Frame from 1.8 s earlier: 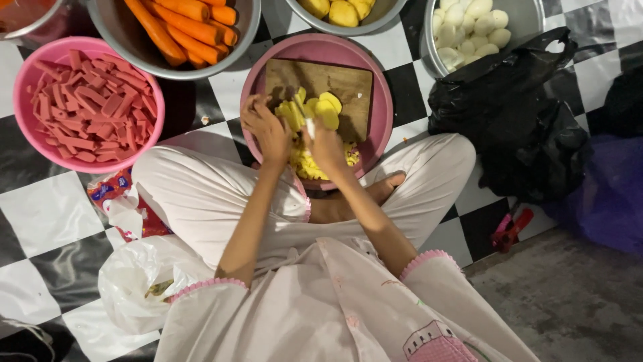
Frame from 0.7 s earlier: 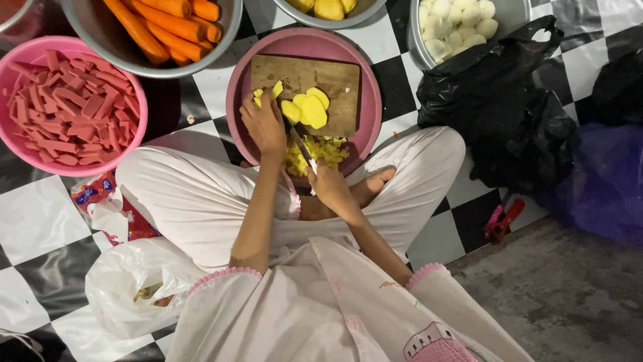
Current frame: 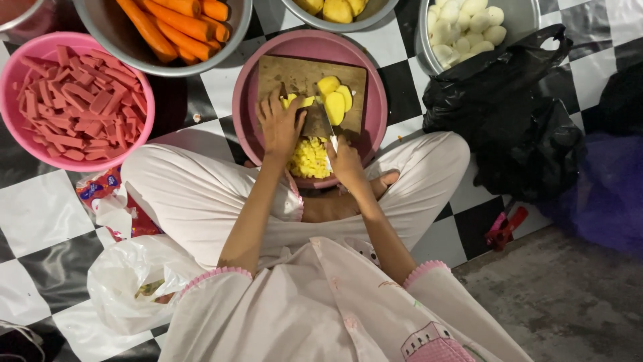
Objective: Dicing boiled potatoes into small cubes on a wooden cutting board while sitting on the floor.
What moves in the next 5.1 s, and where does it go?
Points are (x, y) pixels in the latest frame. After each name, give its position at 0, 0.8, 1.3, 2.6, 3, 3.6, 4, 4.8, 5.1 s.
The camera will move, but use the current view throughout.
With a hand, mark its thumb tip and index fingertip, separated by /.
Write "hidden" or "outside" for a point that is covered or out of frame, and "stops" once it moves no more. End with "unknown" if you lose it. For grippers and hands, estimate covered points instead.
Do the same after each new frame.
white-handled kitchen knife: (329, 129) (335, 115) (330, 121) (312, 127) (311, 124) (310, 127) (310, 130) (305, 132) (303, 133)
bunch of potato strips: (296, 102) (286, 109) (290, 105) (286, 114) (289, 112) stops
left hand: (305, 111)/(300, 98) (281, 111)/(260, 107) (301, 111)/(279, 96) (298, 122)/(272, 103) (297, 122)/(280, 102) (290, 117)/(281, 106) (290, 117)/(283, 110) stops
right hand: (328, 144)/(337, 143) (335, 136)/(346, 132) (327, 143)/(340, 138) (314, 149)/(327, 142) (315, 148)/(326, 138) (314, 151)/(325, 141) (313, 149)/(325, 146) (312, 153)/(321, 148) (310, 151)/(317, 147)

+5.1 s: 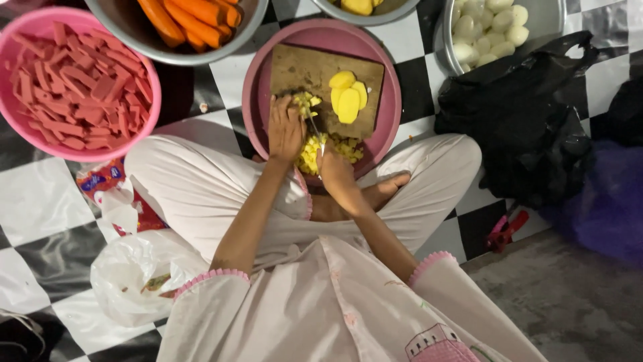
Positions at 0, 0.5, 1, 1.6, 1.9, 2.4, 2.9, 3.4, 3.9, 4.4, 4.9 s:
white-handled kitchen knife: (314, 129) (313, 128) (308, 131) (304, 118) (303, 125) (301, 121) (299, 123) (301, 121) (359, 130) (391, 124) (397, 121)
bunch of potato strips: (304, 104) (303, 105) (301, 103) (298, 103) (297, 104) (297, 103) (299, 102) (302, 101) (317, 100) hidden hidden
left hand: (302, 113)/(295, 109) (302, 116)/(292, 103) (295, 115)/(290, 110) (294, 113)/(286, 103) (291, 115)/(284, 108) (289, 118)/(285, 110) (291, 119)/(280, 108) (294, 108)/(275, 102) (321, 100)/(321, 87) (348, 169)/(352, 159) (353, 155)/(353, 144)
right hand: (321, 148)/(328, 144) (317, 148)/(328, 143) (312, 152)/(323, 144) (308, 142)/(318, 135) (306, 149)/(317, 144) (305, 143)/(314, 136) (305, 145)/(314, 139) (304, 142)/(313, 136) (360, 157)/(370, 148) (383, 150)/(391, 141) (389, 148)/(386, 142)

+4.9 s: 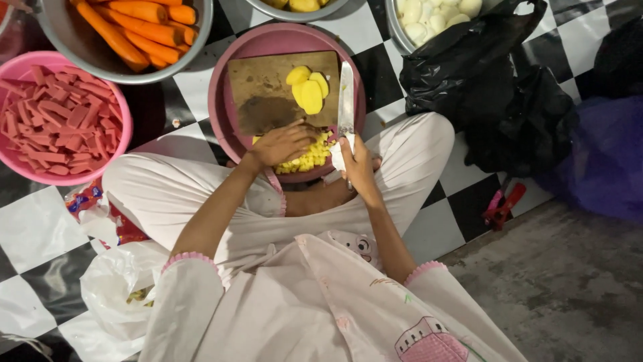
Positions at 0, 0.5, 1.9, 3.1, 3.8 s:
white-handled kitchen knife: (346, 113) (345, 110) (328, 116) (314, 120) (290, 122)
stack of potato slices: (309, 97) (314, 93) (263, 114) (270, 111) (271, 112)
left hand: (312, 153)/(312, 142) (325, 109)/(319, 74) (264, 126)/(255, 102) (276, 126)/(258, 98) (272, 125)/(255, 97)
right hand: (341, 140)/(341, 136) (341, 137)/(338, 140) (328, 141)/(340, 135) (314, 147)/(327, 138) (293, 143)/(304, 134)

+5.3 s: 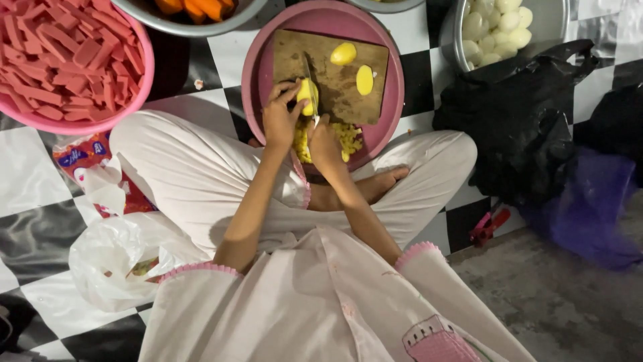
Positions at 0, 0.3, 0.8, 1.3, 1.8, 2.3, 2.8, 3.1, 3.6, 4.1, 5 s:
white-handled kitchen knife: (313, 99) (316, 97) (310, 96) (310, 100) (310, 95) (351, 99) (322, 103) (320, 93) (315, 89) (312, 95) (306, 97)
left hand: (309, 102)/(302, 82) (307, 100)/(301, 83) (306, 98)/(302, 83) (301, 93)/(301, 83) (304, 93)/(304, 91) (324, 103)/(303, 82) (305, 114)/(292, 96) (305, 111)/(296, 93) (304, 110)/(296, 92) (303, 113)/(296, 93) (301, 109)/(289, 97)
right hand: (312, 123)/(324, 117) (312, 122)/(326, 115) (307, 120)/(322, 115) (308, 122)/(324, 119) (304, 119)/(317, 118) (343, 125)/(358, 120) (328, 127)/(338, 117) (326, 116)/(333, 109) (320, 111)/(327, 106) (317, 118)/(326, 109) (310, 118)/(319, 112)

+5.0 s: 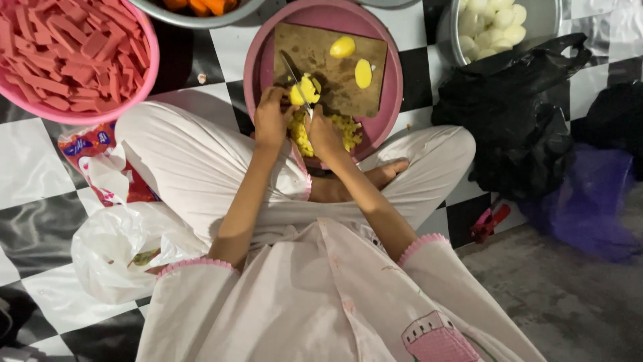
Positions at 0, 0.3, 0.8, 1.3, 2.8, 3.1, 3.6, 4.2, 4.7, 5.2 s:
white-handled kitchen knife: (303, 97) (304, 94) (300, 99) (356, 109) (369, 127) (421, 115) (417, 114) (412, 111) (397, 109) (321, 108)
stack of potato slices: (304, 93) (304, 93) (306, 91) (321, 90) hidden hidden hidden hidden hidden hidden
rounded potato end piece: (343, 47) (343, 47) (343, 47) (343, 47) (343, 47) (343, 47) (334, 38) (357, 67) (333, 82) (303, 101)
oval potato slice: (363, 73) (363, 73) (363, 73) (363, 73) (363, 73) (363, 73) (363, 73) (363, 73) (337, 90) (309, 107)
left hand: (299, 108)/(287, 96) (299, 108)/(287, 97) (298, 108)/(285, 98) (336, 85)/(325, 61) (346, 107)/(350, 83) (352, 64)/(357, 44) (340, 45)/(337, 21) (356, 61)/(353, 47) (347, 90)/(335, 70) (311, 102)/(300, 88)
right hand: (307, 117)/(317, 111) (309, 118)/(319, 111) (303, 121)/(313, 114) (354, 135)/(364, 127) (371, 149)/(372, 145) (390, 141)/(384, 139) (406, 137)/(397, 136) (400, 135)/(391, 135) (388, 130)/(381, 135) (323, 132)/(330, 127)

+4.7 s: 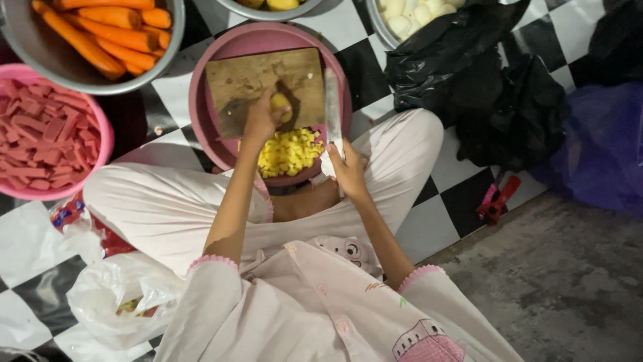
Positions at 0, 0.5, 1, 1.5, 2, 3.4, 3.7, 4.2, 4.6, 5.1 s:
white-handled kitchen knife: (334, 121) (268, 135) (266, 132) (258, 133) (254, 126) (251, 130) (251, 127) (247, 125) (256, 120) (258, 131)
rounded potato end piece: (280, 104) (249, 131) (248, 129) (248, 128) (253, 127) (254, 126) (253, 126) (255, 124) (260, 120) (258, 127)
oval potato slice: (283, 112) (252, 138) (248, 137) (248, 135) hidden hidden hidden hidden hidden hidden
left hand: (291, 109)/(277, 92) (252, 134)/(238, 123) (248, 132)/(234, 118) (248, 129)/(236, 123) (251, 130)/(241, 125) (242, 129)/(235, 124) (238, 127)/(233, 121) (241, 128)/(235, 121) (250, 127)/(241, 119) (247, 133)/(253, 128)
right hand: (328, 145)/(326, 150) (273, 158)/(284, 149) (271, 155)/(281, 145) (265, 158)/(276, 150) (259, 150)/(271, 142) (257, 156)/(271, 145) (259, 152)/(271, 142) (252, 146)/(264, 141) (260, 141)/(270, 140) (264, 150)/(281, 140)

